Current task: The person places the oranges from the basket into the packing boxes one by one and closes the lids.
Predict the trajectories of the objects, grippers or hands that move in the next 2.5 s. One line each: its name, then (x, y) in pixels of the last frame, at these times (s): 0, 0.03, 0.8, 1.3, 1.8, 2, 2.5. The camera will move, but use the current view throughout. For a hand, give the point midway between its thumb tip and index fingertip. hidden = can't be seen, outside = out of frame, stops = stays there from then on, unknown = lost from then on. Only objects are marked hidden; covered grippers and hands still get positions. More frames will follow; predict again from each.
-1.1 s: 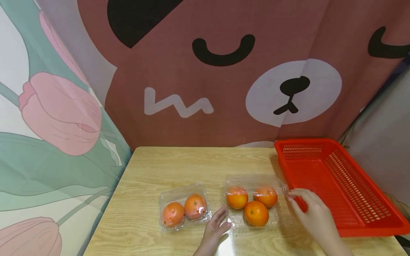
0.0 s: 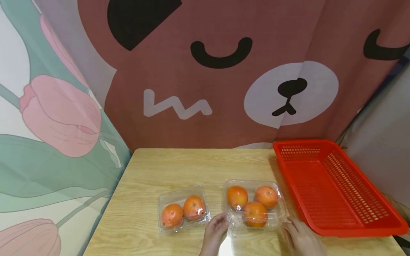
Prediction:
right hand: (286, 229) (285, 228) (289, 225) stops

